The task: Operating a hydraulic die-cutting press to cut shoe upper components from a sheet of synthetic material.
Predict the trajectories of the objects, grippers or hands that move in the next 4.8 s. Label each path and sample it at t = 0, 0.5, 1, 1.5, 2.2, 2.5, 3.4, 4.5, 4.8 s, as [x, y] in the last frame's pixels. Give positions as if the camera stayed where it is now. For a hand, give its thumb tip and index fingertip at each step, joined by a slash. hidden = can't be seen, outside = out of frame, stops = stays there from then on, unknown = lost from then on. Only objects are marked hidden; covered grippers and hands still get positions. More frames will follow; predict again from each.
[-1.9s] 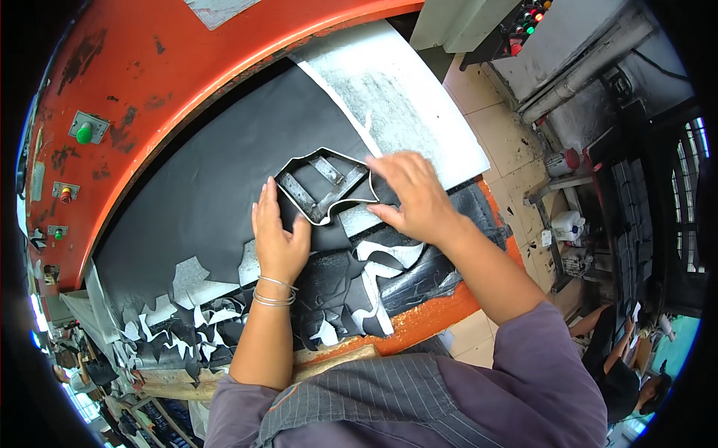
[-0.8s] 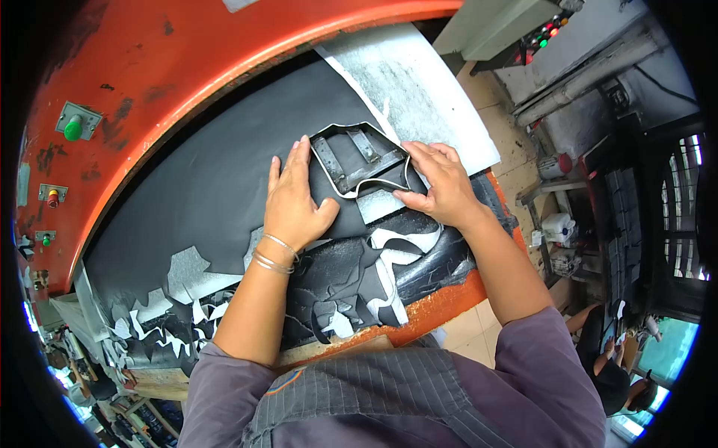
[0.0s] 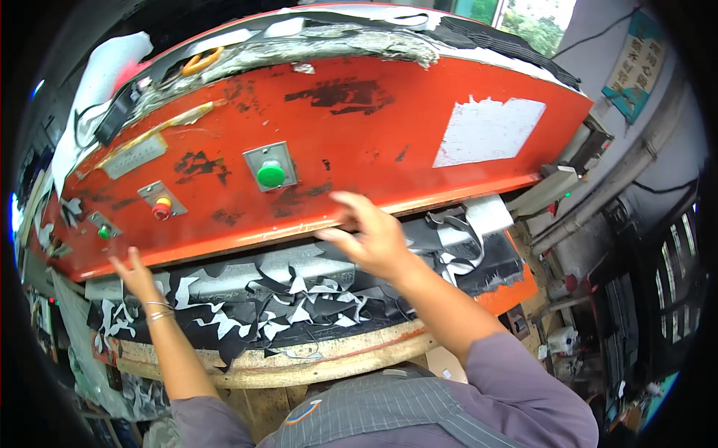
metal cutting die: hidden hidden hidden [427, 208] [404, 231] [383, 205] [391, 211] hidden hidden
sliding press table with wooden handle: [280, 325] [289, 334] [303, 316] [319, 317] [319, 317] [319, 317] [319, 317] [280, 319] [286, 329]
black cut piece with white backing: hidden hidden hidden hidden [371, 298] [356, 282] [356, 282] [356, 282] [354, 273]
left hand: [124, 255]/[108, 259] [235, 345]/[234, 338] [324, 352]/[317, 353] [404, 241]/[399, 225] [370, 288]/[356, 275] [373, 240]/[352, 212] [381, 233]/[366, 208] [297, 346]/[294, 337] [355, 290]/[327, 269]
right hand: [318, 241]/[331, 199] [352, 357]/[350, 326] [391, 354]/[384, 335] [441, 228]/[435, 203] [412, 261]/[407, 241] [392, 232]/[394, 204] [405, 242]/[419, 213] [368, 368]/[373, 346] [377, 364]/[378, 345]

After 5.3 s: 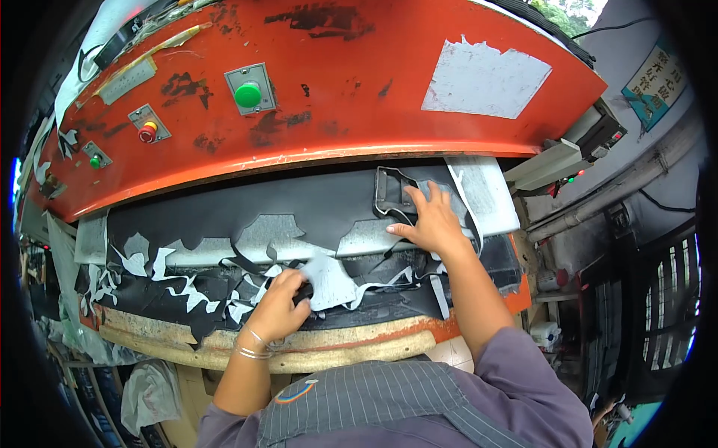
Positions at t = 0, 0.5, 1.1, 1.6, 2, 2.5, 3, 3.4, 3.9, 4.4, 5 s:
metal cutting die: [397, 193] [419, 240] [330, 208] [336, 207] [338, 206] [332, 220] [332, 220] [332, 220] [317, 212] [361, 262] [414, 150]
sliding press table with wooden handle: [280, 308] [280, 308] [280, 308] [280, 308] [277, 312] [221, 357] [259, 317] [269, 299] [281, 305] stops
black cut piece with white backing: [329, 281] [329, 301] [329, 322] stops
black cut piece with white backing: hidden [401, 254] [377, 269] stops
black cut piece with white backing: hidden hidden hidden hidden hidden hidden hidden hidden hidden [351, 277] [379, 305]
left hand: [313, 299]/[318, 279] [421, 276]/[396, 219] [310, 256]/[284, 224] [309, 233]/[290, 208] [311, 238]/[286, 209] [91, 245]/[74, 244] [285, 367]/[283, 363] [300, 359]/[294, 356] [295, 231]/[285, 197] [352, 263]/[354, 225] [366, 296]/[359, 245]
right hand: [393, 233]/[409, 195] [423, 279]/[409, 250] [359, 222]/[340, 196] [370, 220]/[370, 190] [370, 223]/[371, 191] [222, 222]/[239, 192] [352, 381]/[350, 357] [361, 370]/[358, 348] [348, 238]/[325, 210] [377, 300]/[367, 272] [418, 172]/[419, 153]

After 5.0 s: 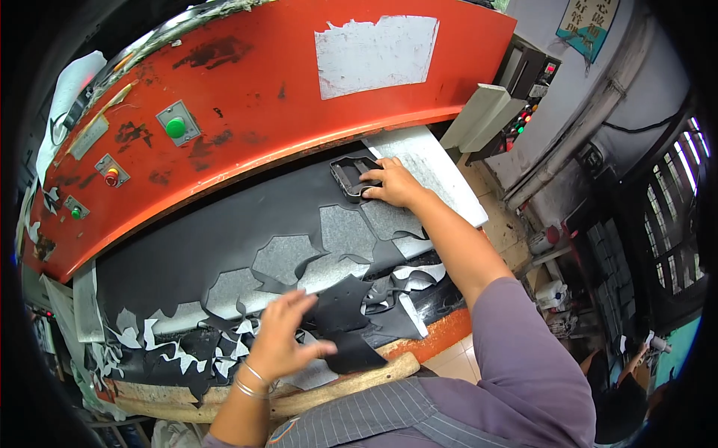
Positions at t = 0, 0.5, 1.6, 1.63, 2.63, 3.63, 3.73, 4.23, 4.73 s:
metal cutting die: [357, 177] [353, 173] hidden hidden hidden [390, 218] [379, 235] [307, 190] [311, 184]
sliding press table with wooden handle: [280, 347] [280, 347] [280, 347] [280, 347] [265, 344] [283, 367] stops
black cut piece with white backing: hidden hidden hidden hidden hidden [371, 229] [365, 256] [344, 356] [344, 356]
left hand: [333, 347]/[313, 301] [326, 194]/[313, 161] [112, 275]/[98, 275] [97, 277]/[84, 282] [289, 404]/[286, 405] [397, 254]/[372, 199] [379, 255]/[369, 240] [302, 244]/[274, 213] [291, 216]/[266, 184]
right hand: [366, 200]/[362, 179] [382, 198]/[391, 168] [260, 253]/[272, 202] [218, 262]/[229, 207] [369, 388]/[362, 373] [399, 258]/[388, 244] [400, 268]/[389, 250] [325, 211]/[314, 180] [347, 202]/[348, 177]

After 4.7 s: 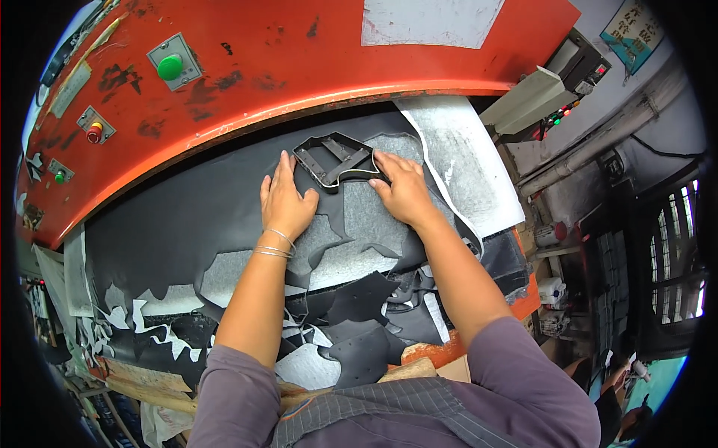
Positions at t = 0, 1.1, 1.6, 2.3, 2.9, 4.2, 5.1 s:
metal cutting die: [337, 160] hidden hidden [325, 171] [353, 182] [263, 200] [256, 194]
sliding press table with wooden handle: [286, 347] [286, 347] [249, 317] [253, 330] [264, 344] stops
black cut piece with white backing: hidden hidden hidden hidden [332, 215] [259, 334] [259, 334]
left hand: [307, 191]/[280, 151] [58, 275]/[46, 286] [252, 400]/[249, 394] [263, 371]/[264, 365] [353, 238]/[314, 185] [217, 296]/[192, 275] [233, 225]/[206, 193]
right hand: [373, 183]/[378, 154] [126, 256]/[125, 193] [348, 415]/[339, 385] [355, 241]/[343, 193] [379, 219]/[371, 190] [292, 217]/[283, 201] [295, 214]/[299, 173]

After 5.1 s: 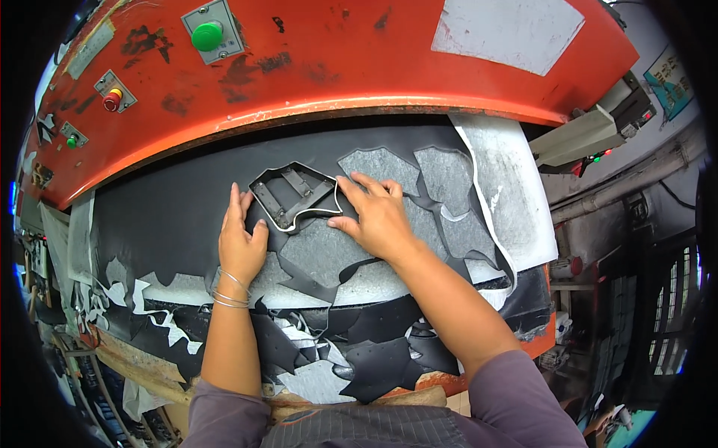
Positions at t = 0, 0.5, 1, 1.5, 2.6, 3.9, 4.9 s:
metal cutting die: [294, 196] [289, 196] [287, 202] [289, 198] [292, 202] [294, 194] [299, 212]
left hand: [261, 224]/[235, 185] [279, 234]/[234, 189] [293, 241]/[238, 195] [293, 237]/[237, 190] [299, 240]/[243, 192] [288, 235]/[248, 189] [194, 259]/[195, 252]
right hand: [333, 223]/[344, 179] [330, 221]/[337, 176] [332, 224]/[336, 180] [334, 221]/[336, 176] [337, 230]/[344, 178] [337, 221]/[343, 176] [342, 244]/[365, 188]

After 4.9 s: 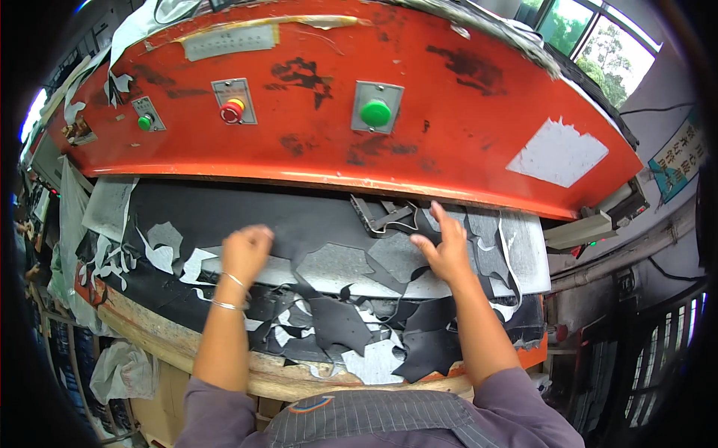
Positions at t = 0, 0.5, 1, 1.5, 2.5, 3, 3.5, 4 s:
metal cutting die: [385, 214] [383, 212] [381, 210] [380, 209] [423, 234] [317, 213] [329, 212] [331, 217]
sliding press table with wooden handle: [286, 334] [286, 334] [269, 318] [277, 327] [277, 327] [277, 327] [277, 327] [271, 323]
black cut piece with white backing: hidden hidden hidden hidden [415, 319] [389, 369] stops
left hand: [270, 236]/[266, 232] [130, 171]/[119, 148] [301, 384]/[296, 379] [313, 329]/[315, 319] [398, 316]/[402, 313] [316, 256]/[275, 203] [323, 244]/[294, 186] [323, 251]/[292, 193]
right hand: [412, 241]/[436, 205] [363, 171]/[398, 167] [347, 397]/[347, 376] [396, 253]/[395, 208] [421, 270]/[429, 234] [329, 243]/[339, 198] [356, 246]/[366, 210] [357, 252]/[368, 216]

